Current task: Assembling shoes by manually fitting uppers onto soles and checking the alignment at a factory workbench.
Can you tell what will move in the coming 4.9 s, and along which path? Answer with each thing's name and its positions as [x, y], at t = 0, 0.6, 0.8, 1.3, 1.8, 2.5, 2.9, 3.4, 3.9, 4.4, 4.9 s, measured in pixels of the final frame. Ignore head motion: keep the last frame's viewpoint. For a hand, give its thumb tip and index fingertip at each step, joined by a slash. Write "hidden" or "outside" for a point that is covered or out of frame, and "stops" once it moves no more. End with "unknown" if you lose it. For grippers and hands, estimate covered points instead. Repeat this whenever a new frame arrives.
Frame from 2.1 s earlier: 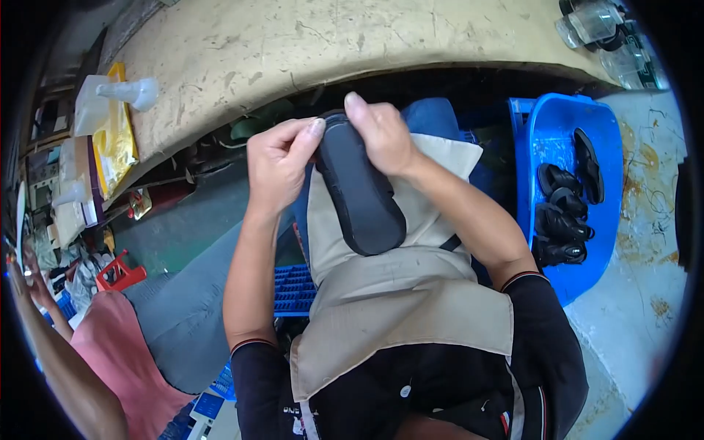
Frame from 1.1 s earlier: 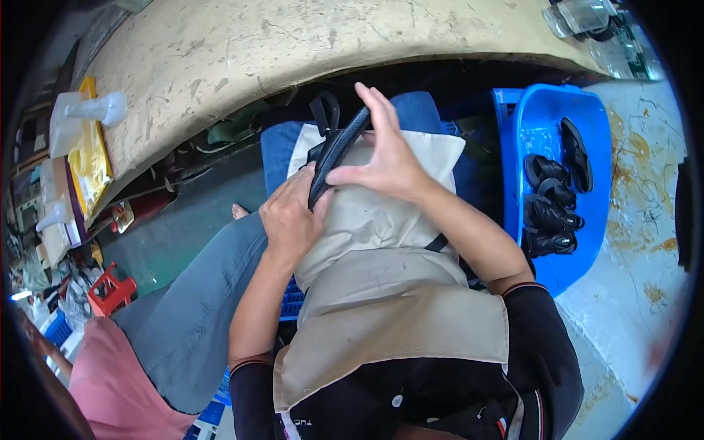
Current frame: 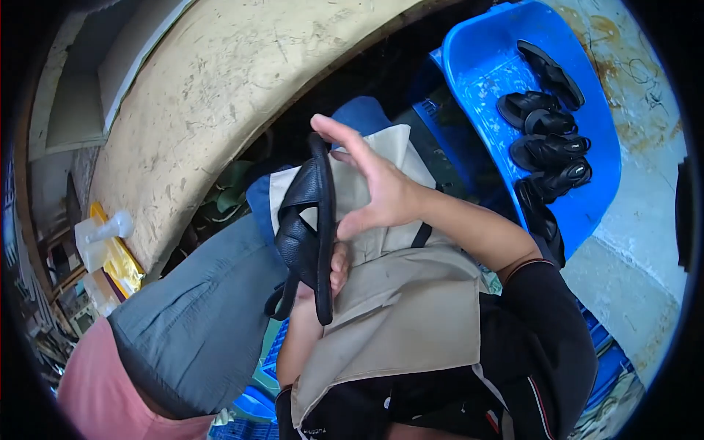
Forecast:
black cross-strap sandal: [310, 229] [335, 252] [338, 284] [318, 384] hidden hidden hidden hidden hidden hidden hidden
black cross-strap sandal upper with white underside: [551, 75] [551, 75] [551, 75] [551, 75] [551, 75] [574, 82] [468, 118] [233, 279] [249, 291] [248, 298] [245, 267]
black outsole with white inner face: hidden hidden hidden hidden hidden hidden hidden hidden outside [193, 102] [294, 106]
left hand: [306, 243]/[339, 227] [333, 285]/[376, 246] [317, 302]/[341, 286] [322, 396]/[330, 389] [308, 311]/[306, 304] [309, 255]/[311, 243] [232, 175]/[220, 98] [183, 295]/[159, 280] [205, 313]/[193, 299] [212, 325]/[192, 310] [193, 302]/[170, 280]
right hand: [332, 234]/[321, 126] [350, 194]/[336, 163] [344, 179]/[333, 185] [310, 188]/[307, 194] [388, 157]/[385, 159] [574, 85]/[581, 75] [524, 96]/[507, 100] unknown

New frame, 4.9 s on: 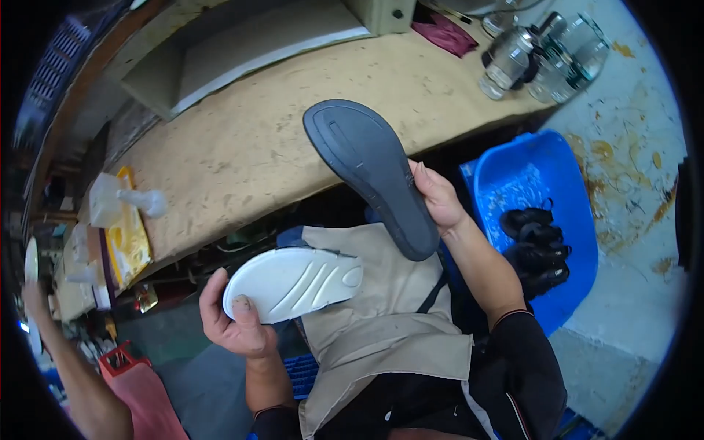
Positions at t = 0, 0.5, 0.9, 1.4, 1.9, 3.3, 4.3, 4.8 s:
black cross-strap sandal upper with white underside: [293, 285] [333, 238] [318, 237] [329, 245] [341, 260] [325, 258] [342, 270] [361, 255]
black outsole with white inner face: [374, 174] [387, 228] [356, 250] [349, 244] [344, 279] [353, 264] [356, 266] [376, 250]
left hand: [249, 296]/[233, 268] [276, 231]/[291, 216] [282, 238]/[300, 227] [288, 238]/[305, 226] [295, 272]/[314, 253] [287, 242]/[308, 231] [310, 246]/[327, 236] [352, 243]/[365, 244]
right hand: [406, 179]/[384, 167] [405, 237]/[383, 225] [367, 242]/[373, 250] [359, 237]/[368, 244] [362, 271]/[372, 267] [357, 264]/[345, 228] [366, 271]/[352, 230] [374, 262]/[370, 212]

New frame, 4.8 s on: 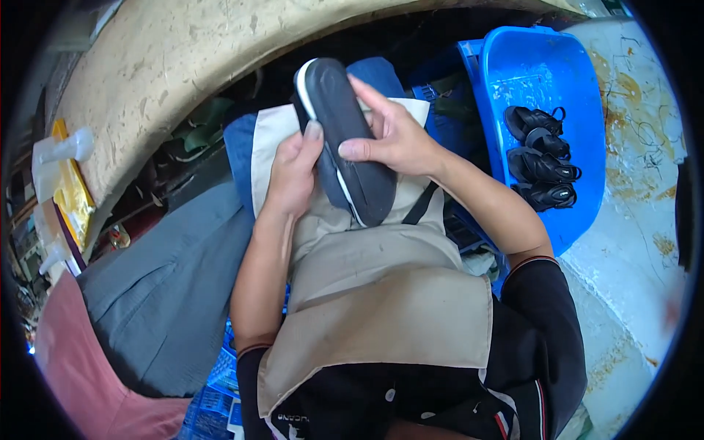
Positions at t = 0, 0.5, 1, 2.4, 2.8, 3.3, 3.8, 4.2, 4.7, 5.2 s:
black cross-strap sandal upper with white underside: [328, 148] [354, 137] [313, 58] [283, 148] [284, 148] [298, 142] [308, 147] [301, 146] [296, 134] [316, 148]
black outsole with white inner face: [349, 141] [376, 138] [318, 52] [257, 153] [252, 90] hidden hidden hidden hidden hidden
left hand: [312, 132]/[332, 133] [347, 140]/[355, 119] [304, 101]/[277, 55] [254, 136]/[264, 111] [246, 144]/[256, 108] [237, 119]/[232, 102] [250, 89]/[269, 95] [241, 92]/[255, 91] [237, 87]/[250, 86] [275, 67]/[283, 107]
right hand: [345, 160]/[337, 85] [376, 170]/[375, 87] [335, 118]/[354, 28] [293, 211]/[293, 204] [292, 92]/[275, 64] [301, 78]/[301, 72] [290, 63]/[317, 88] [249, 65]/[296, 91] [261, 69]/[286, 105] [305, 76]/[303, 95]

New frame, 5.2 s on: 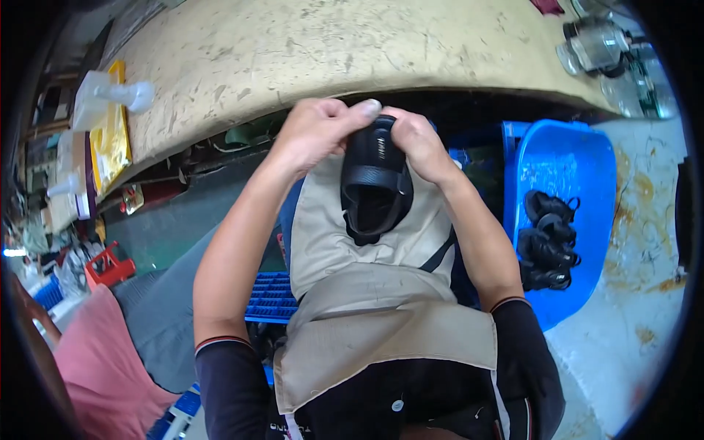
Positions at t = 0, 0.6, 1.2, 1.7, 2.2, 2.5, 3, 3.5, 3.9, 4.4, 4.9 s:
black cross-strap sandal upper with white underside: [375, 181] [389, 182] [418, 188] [420, 198] [426, 202] [430, 203] [415, 201] [366, 220] [360, 217] [323, 96] [348, 193]
black outsole with white inner face: hidden hidden [410, 174] [411, 187] [426, 189] [428, 192] hidden hidden hidden hidden [337, 129]
left hand: [364, 105]/[357, 138] [383, 118]/[373, 154] [378, 193]/[383, 192] [394, 192]/[398, 190] [408, 187]/[413, 185] [410, 193]/[417, 182] [376, 211]/[380, 200] [338, 156]/[343, 169] [327, 155]/[319, 160] [175, 205]/[183, 195] [319, 152]/[317, 120]
right hand: [385, 121]/[375, 134] [391, 160]/[394, 154] [433, 166]/[429, 158] [442, 179]/[429, 172] [442, 187]/[431, 177] [438, 192]/[430, 181] [405, 189]/[408, 183] [346, 213]/[363, 198] [328, 207]/[347, 195] [408, 116]/[386, 68] [351, 144]/[350, 121]

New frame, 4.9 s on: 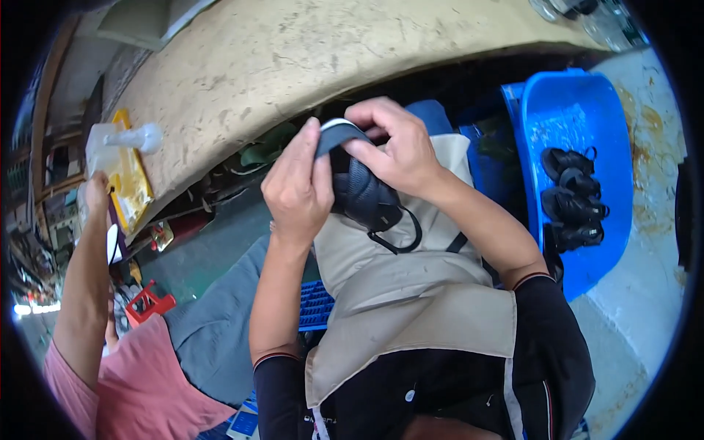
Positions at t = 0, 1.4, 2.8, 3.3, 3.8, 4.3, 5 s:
black cross-strap sandal upper with white underside: [361, 185] [354, 190] [380, 196] [399, 183] [399, 183] [406, 174] [416, 171]
left hand: [327, 152]/[318, 123] [298, 146]/[317, 149] [324, 159]/[343, 150] [362, 145]/[363, 152] [378, 123]/[380, 141] [376, 114]/[385, 121] [381, 140]/[393, 141]
right hand: [355, 139]/[350, 119] [317, 129]/[352, 147] [360, 150]/[358, 157] [388, 152]/[376, 159] [387, 141]/[383, 156] [398, 124]/[391, 138] [418, 121]/[404, 134]

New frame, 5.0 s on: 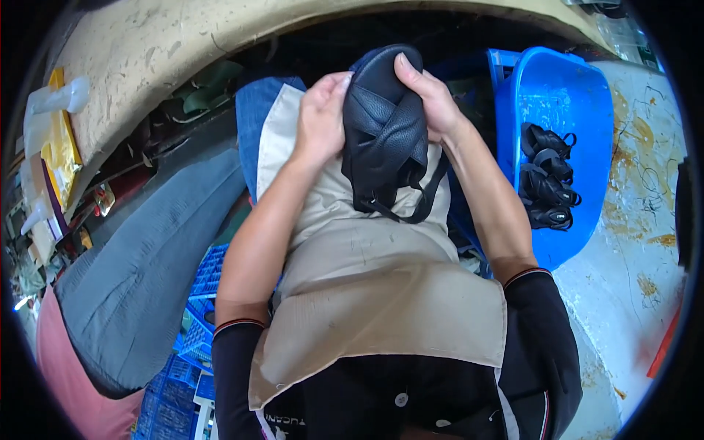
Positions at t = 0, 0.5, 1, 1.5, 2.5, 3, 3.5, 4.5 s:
black cross-strap sandal upper with white underside: [385, 132] [403, 140] [400, 143] [402, 145] [361, 147] [360, 150] [344, 148] [284, 167]
left hand: [342, 90]/[358, 93] [356, 121]/[367, 118] [360, 138]/[365, 132] [364, 133]/[362, 157] [329, 32]/[340, 73] [325, 58]/[342, 82] [302, 35]/[312, 66] [210, 118]/[251, 106]
right hand: [396, 70]/[373, 85] [435, 70]/[400, 86] [439, 74]/[404, 87] [439, 79]/[405, 90] [356, 78]/[342, 100] [357, 83]/[344, 112] [320, 87]/[331, 121] [262, 85]/[280, 107]

